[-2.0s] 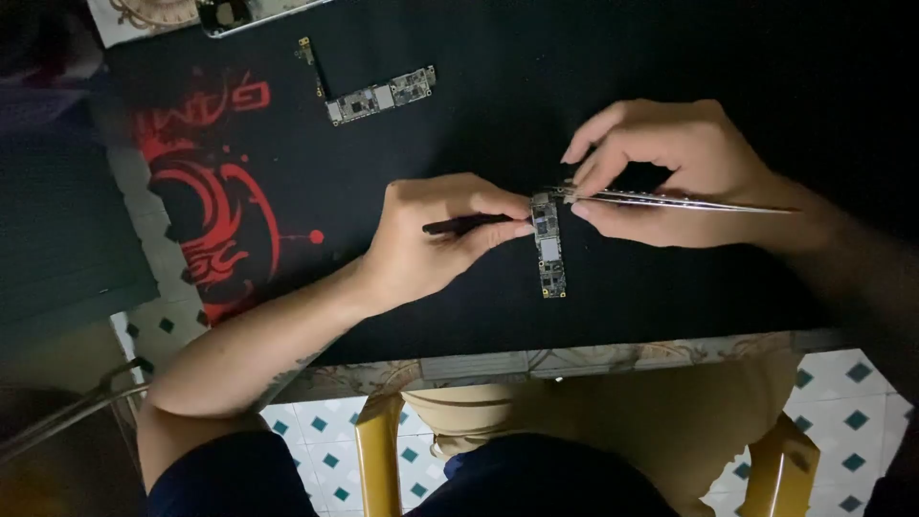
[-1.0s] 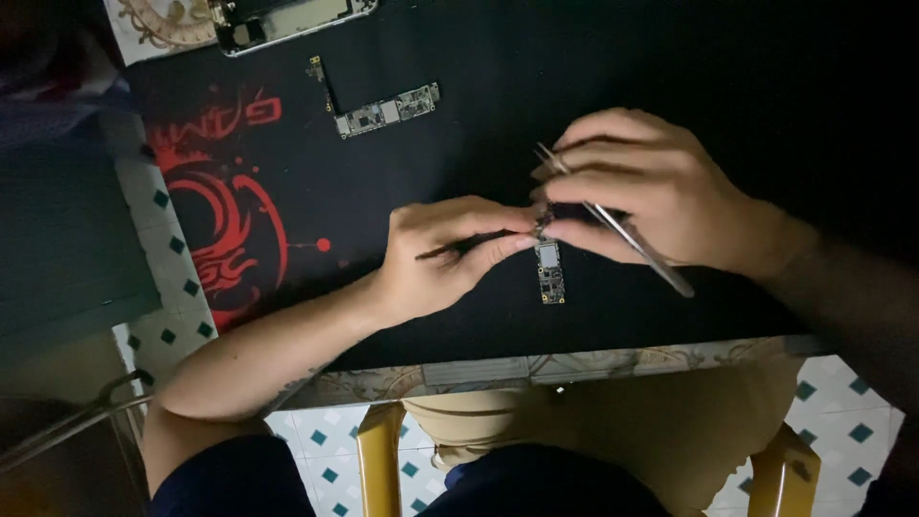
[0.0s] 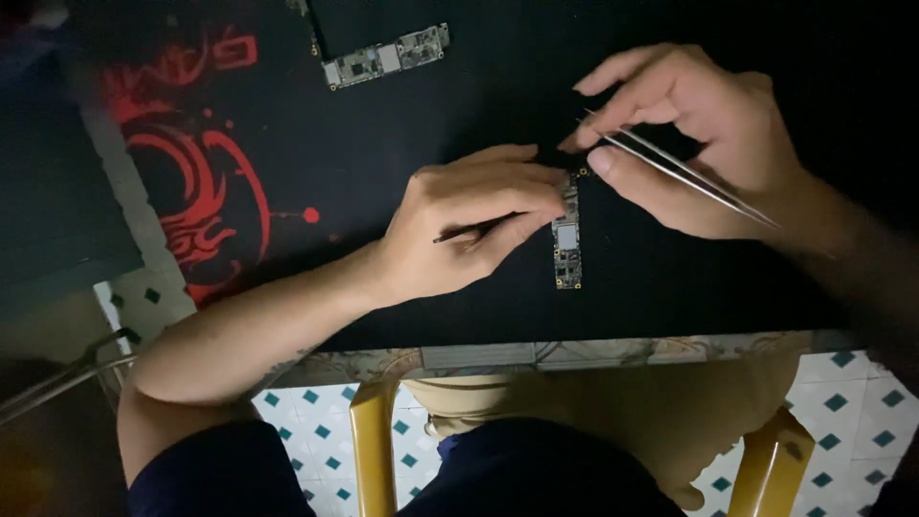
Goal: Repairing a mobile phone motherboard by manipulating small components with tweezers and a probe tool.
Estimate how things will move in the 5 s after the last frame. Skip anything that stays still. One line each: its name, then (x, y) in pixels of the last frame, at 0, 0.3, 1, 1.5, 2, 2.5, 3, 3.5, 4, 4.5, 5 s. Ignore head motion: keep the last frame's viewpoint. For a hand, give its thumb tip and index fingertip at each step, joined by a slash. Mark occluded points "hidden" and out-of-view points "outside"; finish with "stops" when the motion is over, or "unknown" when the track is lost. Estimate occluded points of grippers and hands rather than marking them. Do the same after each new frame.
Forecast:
silver perforated tweezers: (678, 168) (690, 174) (765, 157) (745, 173) (766, 121) (734, 98) (677, 106) (664, 119) (676, 117) (666, 126) (670, 124)
right hand: (593, 158)/(602, 117) (587, 164)/(594, 148) (658, 104)/(646, 92) (651, 141)/(644, 104) (626, 124)/(666, 82) (596, 173)/(595, 148) (589, 187)/(601, 169) (584, 187)/(601, 177) (585, 180)/(603, 166) (582, 186)/(600, 176) (580, 181)/(600, 178)

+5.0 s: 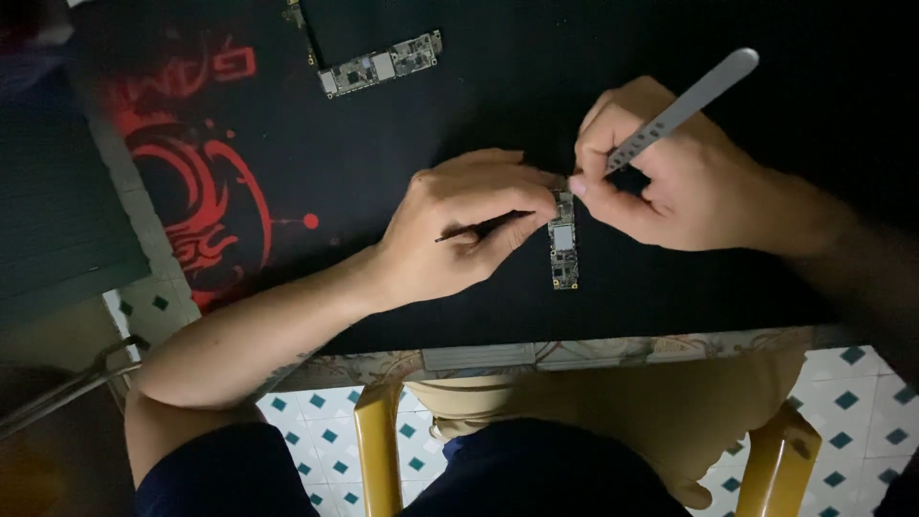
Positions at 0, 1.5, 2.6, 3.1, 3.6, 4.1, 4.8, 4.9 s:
silver perforated tweezers: (661, 124) (668, 122) (666, 125) (656, 134) (667, 123) (671, 142) (658, 151) (654, 157)
right hand: (574, 181)/(593, 178) (580, 176)/(596, 173) (576, 177)/(596, 178) (576, 186)/(591, 188) (577, 180)/(597, 177) (573, 195)/(594, 190) (570, 208)/(599, 204) (569, 209)/(597, 209)

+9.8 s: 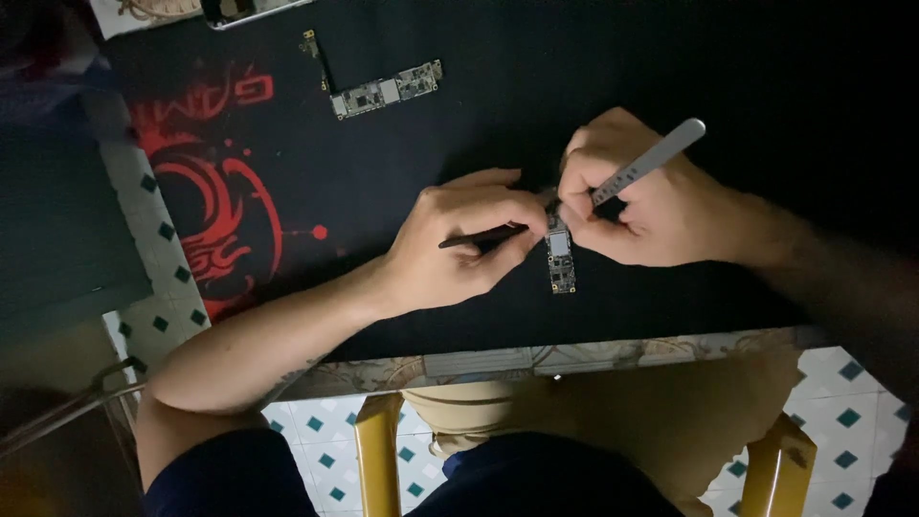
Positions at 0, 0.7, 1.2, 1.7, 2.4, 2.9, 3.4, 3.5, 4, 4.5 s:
silver perforated tweezers: (632, 172) (635, 165) (640, 164) (694, 121) (627, 190) (618, 205) (627, 197) (626, 199) (699, 143) (652, 158)
thin black probe tool: (488, 236) (487, 226) (485, 228) (475, 230) (489, 257) (491, 255) (493, 253) (494, 254) (490, 253) (492, 311)
left hand: (541, 231)/(542, 232) (542, 230)/(544, 228) (541, 227)/(543, 229) (539, 233)/(540, 231) (544, 251)/(549, 261) (548, 258)/(553, 257) (549, 253)/(551, 252) (553, 252)/(551, 259) (551, 262)/(551, 262) (546, 274)/(568, 274)
right hand: (565, 216)/(589, 215) (563, 216)/(590, 215) (566, 204)/(589, 206) (579, 169)/(601, 152) (567, 245)/(596, 238) (563, 250)/(576, 242) (570, 234)/(584, 233) (560, 240)/(580, 239) (576, 187)/(596, 174) (581, 139)/(568, 136)

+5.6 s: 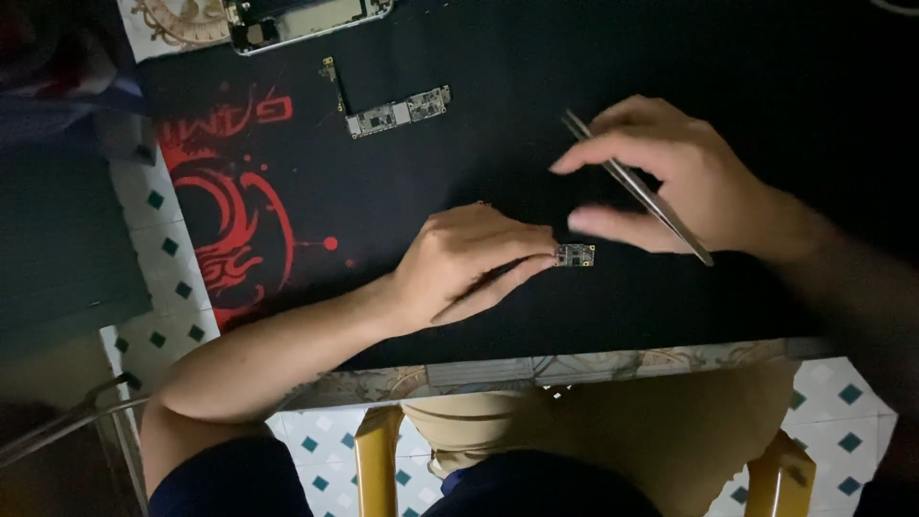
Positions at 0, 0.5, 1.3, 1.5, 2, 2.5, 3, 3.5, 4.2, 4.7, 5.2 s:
silver perforated tweezers: (638, 188) (619, 212) (683, 204) (681, 203) (680, 204) (680, 204) (688, 198) (693, 199) (674, 215) (683, 219) (685, 245)
thin black probe tool: (485, 283) (472, 265) (463, 257) (473, 259) (484, 256) (489, 263) (487, 268) (489, 269) (489, 270) (486, 283) (493, 287)
left hand: (548, 264)/(558, 251) (546, 255)/(547, 240) (531, 237)/(536, 226) (544, 245)/(548, 230) (539, 242)/(553, 220) (547, 252)/(559, 237) (548, 260)/(553, 254) (551, 260)/(556, 257) (552, 265)/(557, 255) (548, 276)/(561, 270) (550, 274)/(561, 278)
right hand: (580, 225)/(563, 167) (579, 261)/(562, 200) (626, 196)/(577, 193) (615, 186)/(583, 188) (593, 189)/(614, 196) (589, 193)/(586, 189) (602, 189)/(604, 206) (600, 200)/(595, 210) (592, 219)/(593, 209) (604, 241)/(623, 228) (609, 266)/(633, 269)

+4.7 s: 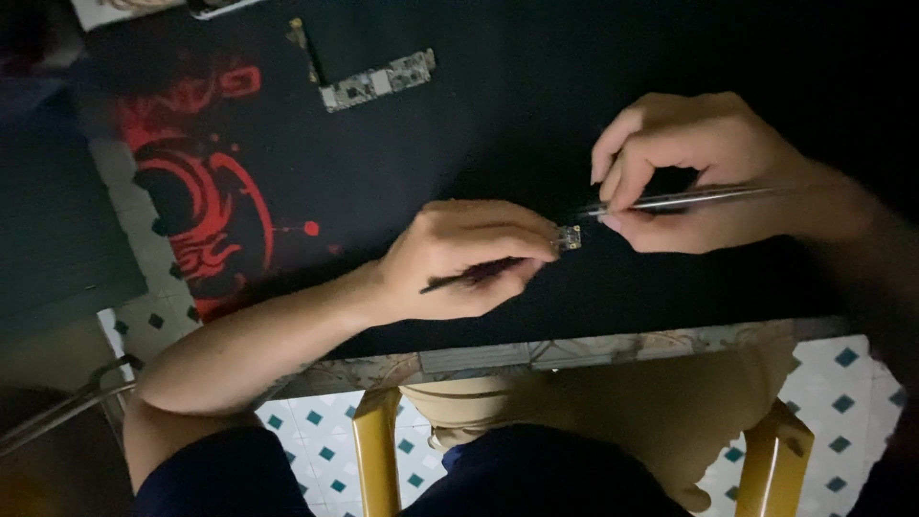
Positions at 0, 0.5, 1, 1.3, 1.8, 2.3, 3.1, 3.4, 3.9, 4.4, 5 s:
silver perforated tweezers: (692, 198) (693, 227) (703, 227) (703, 234) (694, 232) (697, 228) (697, 233) (700, 236) (699, 237) (694, 242) (693, 247)
right hand: (605, 222)/(626, 209) (610, 249)/(636, 253) (610, 246)/(640, 254) (610, 257)/(644, 262) (610, 252)/(643, 259) (608, 254)/(639, 258) (613, 250)/(636, 252) (612, 254)/(634, 254) (606, 250)/(642, 260) (609, 261)/(639, 261) (600, 254)/(642, 261)

